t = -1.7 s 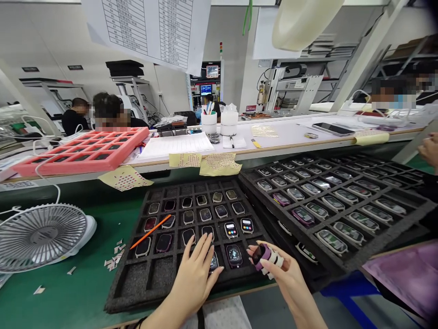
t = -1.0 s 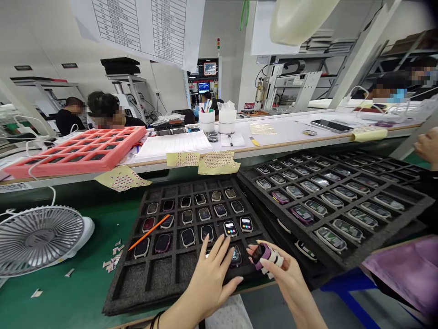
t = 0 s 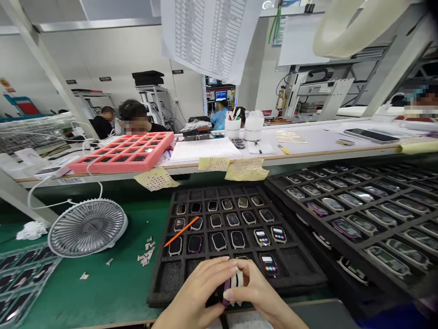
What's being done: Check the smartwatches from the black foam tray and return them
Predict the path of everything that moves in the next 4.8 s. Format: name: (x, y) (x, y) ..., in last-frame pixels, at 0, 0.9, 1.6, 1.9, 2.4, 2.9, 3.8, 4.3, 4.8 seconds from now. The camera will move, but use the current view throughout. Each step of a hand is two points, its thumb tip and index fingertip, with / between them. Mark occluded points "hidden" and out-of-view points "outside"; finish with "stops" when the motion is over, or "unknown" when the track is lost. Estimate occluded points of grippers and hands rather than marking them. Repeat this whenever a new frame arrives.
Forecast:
orange pry tool: (181, 231) (181, 231) (181, 231) (193, 226) (200, 250) (221, 262) (208, 260) (143, 252) (179, 249)
silver smartwatch: (261, 238) (261, 238) (261, 238) (261, 238) (251, 235) (232, 251) (221, 258) (255, 239) (255, 239)
silver smartwatch: (279, 234) (279, 234) (279, 234) (279, 234) (279, 234) (279, 234) (279, 234) (274, 233) (268, 231)
silver smartwatch: (240, 284) (212, 260) (215, 269) stops
silver smartwatch: (234, 285) (190, 274) (193, 272) stops
purple smartwatch: (227, 289) (180, 278) (170, 275) stops
left hand: (223, 295)/(235, 270) (189, 290)/(197, 260) (178, 249)/(184, 239) (188, 226)/(189, 229) (198, 251)/(201, 256) (217, 266)/(224, 282) (213, 256)/(209, 273) (148, 252)/(143, 266) (175, 257)/(180, 262)
right hand: (226, 297)/(222, 275) (214, 261)/(207, 247) (255, 239)/(255, 238) (263, 230)/(267, 235) (248, 229)/(248, 226) (228, 233)/(228, 240) (223, 241)/(225, 244) (261, 226)/(262, 229) (261, 228)/(262, 224)

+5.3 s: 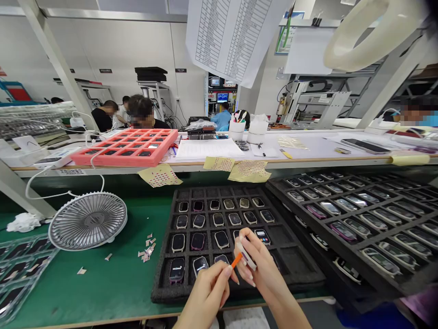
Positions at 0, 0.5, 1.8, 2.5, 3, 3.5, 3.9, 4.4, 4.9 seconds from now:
orange pry tool: (235, 262) (236, 265) (140, 252) (254, 275) (251, 276) (244, 277) (246, 278) (241, 268) (212, 265)
silver smartwatch: (246, 255) (245, 256) (281, 235) stops
purple smartwatch: (270, 263) (270, 263) (270, 263) (261, 263) (261, 271) (263, 266) (256, 272) (253, 266) (249, 264)
left hand: (232, 267)/(237, 287) (233, 269)/(239, 291) (148, 249)/(144, 256) (250, 277)/(254, 297) (249, 277)/(253, 302) (242, 281)/(247, 309) (243, 279)/(246, 306) (240, 270)/(242, 296) (217, 261)/(218, 275)
right hand: (240, 237)/(240, 242) (238, 237)/(239, 245) (273, 231)/(275, 235) (258, 247)/(255, 253) (255, 248)/(252, 258) (256, 249)/(254, 258) (249, 249)/(249, 259) (247, 248)/(243, 254) (254, 247)/(252, 251)

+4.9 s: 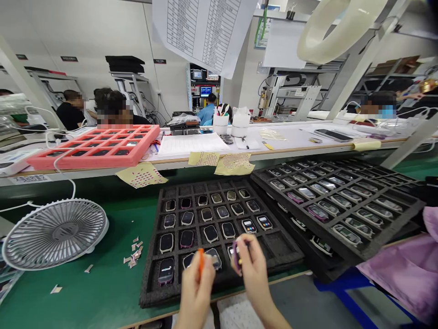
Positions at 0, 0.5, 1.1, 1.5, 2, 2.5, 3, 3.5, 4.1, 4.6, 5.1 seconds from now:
orange pry tool: (201, 262) (131, 259) (226, 265) (226, 267) (226, 266) (169, 266) (125, 265) (169, 284) (197, 273) (189, 274) (186, 276)
purple smartwatch: (237, 255) (255, 250) (260, 250) stops
left hand: (205, 257)/(208, 271) (139, 256)/(137, 263) (223, 270)/(228, 290) (224, 270)/(229, 291) (224, 268)/(228, 290) (178, 260)/(177, 277) (131, 268)/(136, 268) (161, 294)/(173, 281) (193, 280)/(198, 274) (183, 282)/(191, 272) (183, 286)/(190, 307)
right hand: (241, 238)/(240, 242) (243, 243)/(243, 244) (234, 242)/(229, 247) (229, 242)/(228, 252) (226, 245)/(221, 246) unknown

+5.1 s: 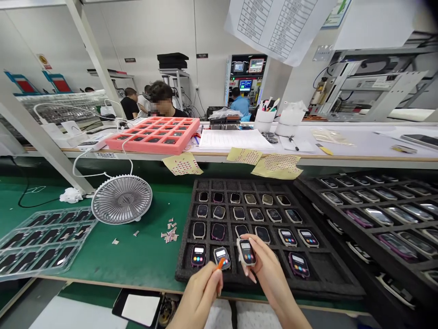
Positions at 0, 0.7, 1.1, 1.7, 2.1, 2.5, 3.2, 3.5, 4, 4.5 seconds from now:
orange pry tool: (221, 263) (240, 265) (239, 260) (162, 231) (166, 229) (201, 254) (224, 262) (221, 257) (166, 241) (164, 233)
silver smartwatch: (247, 252) (246, 260) (247, 259) (246, 252) (246, 257) (246, 261) stops
silver smartwatch: (221, 257) (221, 257) (221, 257) (221, 257) (221, 257) (219, 257) (231, 256) (230, 253) (223, 252) hidden
left hand: (219, 272)/(224, 293) (240, 266)/(242, 292) (238, 260)/(238, 284) (174, 230)/(165, 245) (167, 233)/(171, 236) (200, 258)/(203, 270) (223, 266)/(225, 287) (221, 261)/(222, 280) (177, 238)/(171, 253) (165, 235)/(167, 240)
right hand: (249, 238)/(242, 239) (240, 242)/(241, 252) (240, 241)/(238, 246) (238, 241)/(240, 247) (224, 248)/(218, 242) (217, 246)/(212, 247) (223, 242)/(224, 248) (224, 238)/(224, 241) (216, 243)/(217, 246) (203, 252)/(196, 240)

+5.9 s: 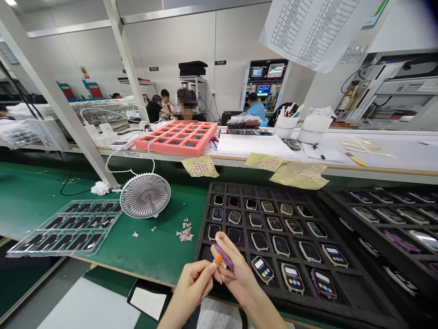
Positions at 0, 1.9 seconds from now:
orange pry tool: (218, 260) (192, 245)
black foam tray: (279, 247) (270, 227)
purple smartwatch: (224, 256) (210, 231)
left hand: (216, 262)/(218, 284) (202, 250)/(195, 242)

